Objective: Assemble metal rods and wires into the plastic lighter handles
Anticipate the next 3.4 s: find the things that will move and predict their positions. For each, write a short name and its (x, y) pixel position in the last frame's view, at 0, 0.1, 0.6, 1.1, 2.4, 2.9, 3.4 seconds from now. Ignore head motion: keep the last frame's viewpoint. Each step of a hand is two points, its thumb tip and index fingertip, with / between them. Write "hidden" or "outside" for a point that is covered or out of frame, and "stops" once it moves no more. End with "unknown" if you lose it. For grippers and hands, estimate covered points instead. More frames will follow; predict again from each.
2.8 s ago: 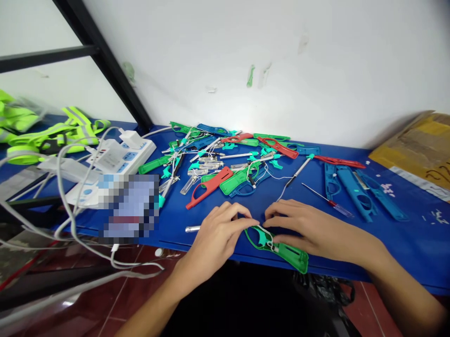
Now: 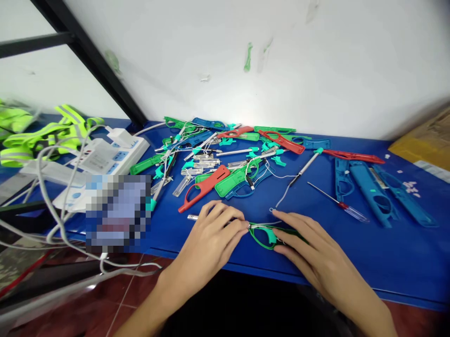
left hand: (246, 230)/(251, 230) (243, 229)/(252, 228) (237, 232)/(261, 227) (237, 231)/(260, 225) (234, 230)/(259, 225) (242, 228)/(257, 209) (270, 239)/(261, 210)
right hand: (280, 248)/(269, 232) (279, 249)/(268, 234) (277, 244)/(269, 229) (279, 243)/(267, 226) (288, 231)/(281, 214) (259, 153)/(262, 150) (312, 192)/(311, 186)

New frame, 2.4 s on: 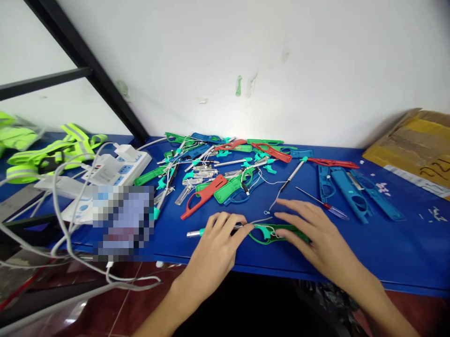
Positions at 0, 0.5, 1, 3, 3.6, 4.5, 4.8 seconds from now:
green lighter handle half with metal rod and teal trigger: (271, 233) (266, 234) (268, 234) (274, 251) stops
clear plastic fuel tank: hidden hidden (293, 194) (244, 221) (243, 222) (256, 239) (257, 234)
left hand: (232, 233)/(254, 227) (240, 230)/(252, 211) (263, 237)/(255, 212) (255, 224)/(249, 222) (254, 225)/(249, 218) (268, 246)/(277, 231) (266, 238)/(275, 235)
right hand: (279, 229)/(272, 215) (252, 162)/(254, 160) (295, 193)/(294, 188) (385, 190)/(385, 193) (386, 192)/(383, 195) (278, 232)/(276, 233) (278, 237)/(273, 239)

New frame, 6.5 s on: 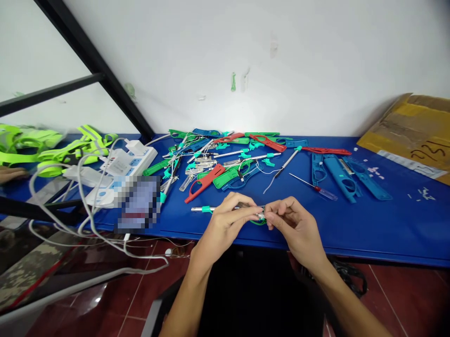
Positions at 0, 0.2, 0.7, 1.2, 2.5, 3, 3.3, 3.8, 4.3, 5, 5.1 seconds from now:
clear plastic fuel tank: (255, 214) (255, 213) (255, 211) (256, 212) (244, 217) (239, 202) (256, 215) (259, 221) (262, 224) (264, 232) (262, 229)
small white plastic lever: (262, 216) (261, 215) (261, 212) (262, 211) (260, 215) (264, 214) (267, 214) (265, 222) (266, 224) (264, 228) (261, 226)
left hand: (255, 217)/(270, 209) (254, 215)/(271, 207) (255, 215)/(266, 207) (256, 214)/(263, 210) (262, 217)/(260, 217) (247, 210)/(254, 203) (258, 217)/(268, 214) (260, 222)/(272, 218) (261, 223)/(276, 220) (260, 232)/(277, 228) (260, 231)/(277, 224)
right hand: (266, 212)/(281, 218) (266, 211)/(284, 222) (266, 208)/(271, 208) (270, 209)/(264, 214) (262, 219)/(260, 218) (266, 213)/(267, 221) (269, 214)/(274, 226) (267, 218)/(273, 229) (269, 219)/(276, 232) (256, 233)/(241, 225) (257, 235)/(244, 226)

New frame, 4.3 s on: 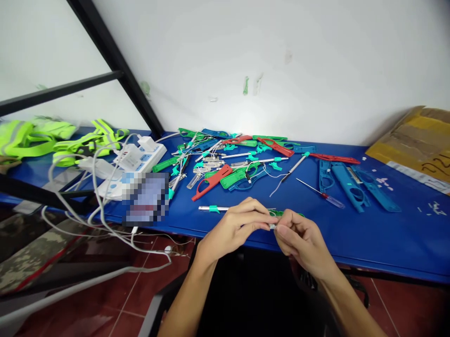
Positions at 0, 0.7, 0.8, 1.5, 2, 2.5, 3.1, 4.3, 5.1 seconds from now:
green lighter handle half with metal rod and teal trigger: (276, 213) (276, 213) (276, 213) (272, 220) (274, 223) (273, 220) (272, 222) stops
clear plastic fuel tank: (269, 226) (272, 233) (270, 231) (293, 209) (290, 212) (289, 209) (285, 211) (282, 214) (282, 214)
small white plastic lever: (273, 227) (272, 230) (269, 227) (281, 206) (277, 208) (276, 206) (275, 208) (272, 211) (275, 212)
left hand: (268, 224)/(284, 223) (268, 233)/(285, 230) (268, 232)/(286, 226) (274, 208)/(270, 209) (269, 210)/(264, 214) (268, 204)/(273, 204) (267, 210)/(271, 211) (269, 211)/(271, 212) (251, 225)/(253, 213)
right hand: (277, 222)/(282, 234) (263, 235)/(249, 226) (264, 237)/(252, 226) (287, 211)/(286, 209) (283, 214)/(282, 212) (289, 213)/(284, 207) (287, 217)/(282, 210) stops

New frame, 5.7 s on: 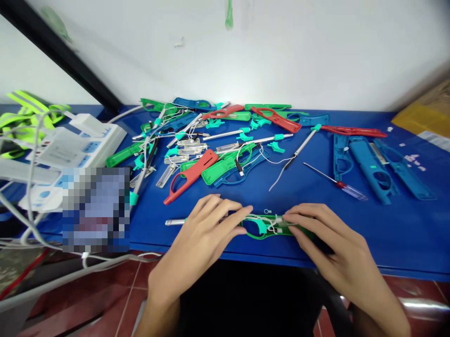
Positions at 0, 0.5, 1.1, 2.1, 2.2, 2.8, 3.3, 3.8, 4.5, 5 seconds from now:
left hand: (242, 228)/(257, 213) (244, 226)/(257, 213) (244, 227)/(256, 214) (246, 230)/(257, 219) (247, 230)/(256, 220) (246, 235)/(250, 216) (234, 226)/(240, 227) (237, 224)/(243, 223) (218, 221)/(249, 214) (218, 221)/(248, 215)
right hand: (295, 229)/(284, 222) (298, 230)/(284, 221) (300, 232)/(283, 219) (286, 233)/(265, 217) (288, 233)/(265, 218) (284, 232)/(265, 219) (282, 235)/(263, 220) (281, 237)/(266, 220) (266, 235)/(250, 210) (264, 231)/(253, 214)

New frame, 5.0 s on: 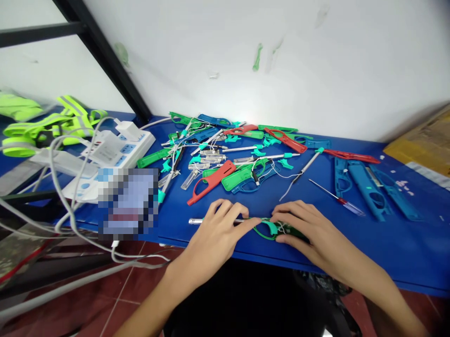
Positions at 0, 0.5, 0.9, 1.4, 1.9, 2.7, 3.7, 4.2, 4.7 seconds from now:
green lighter handle cover half: (241, 175) (241, 175) (241, 175) (241, 175) (241, 175) (241, 175) (280, 130) (302, 225) (304, 213)
left hand: (235, 224)/(262, 220) (241, 222)/(257, 219) (244, 221)/(257, 214) (247, 222)/(256, 219) (246, 224)/(257, 220) (249, 223)/(252, 215) (248, 222)/(249, 217) (251, 226)/(254, 203) (256, 223)/(258, 206)
right hand: (277, 236)/(266, 220) (276, 233)/(261, 215) (276, 229)/(260, 216) (264, 239)/(251, 218) (283, 245)/(270, 217) (362, 189)/(347, 175) (285, 128)/(282, 104) (327, 238)/(340, 231) (329, 228)/(336, 225)

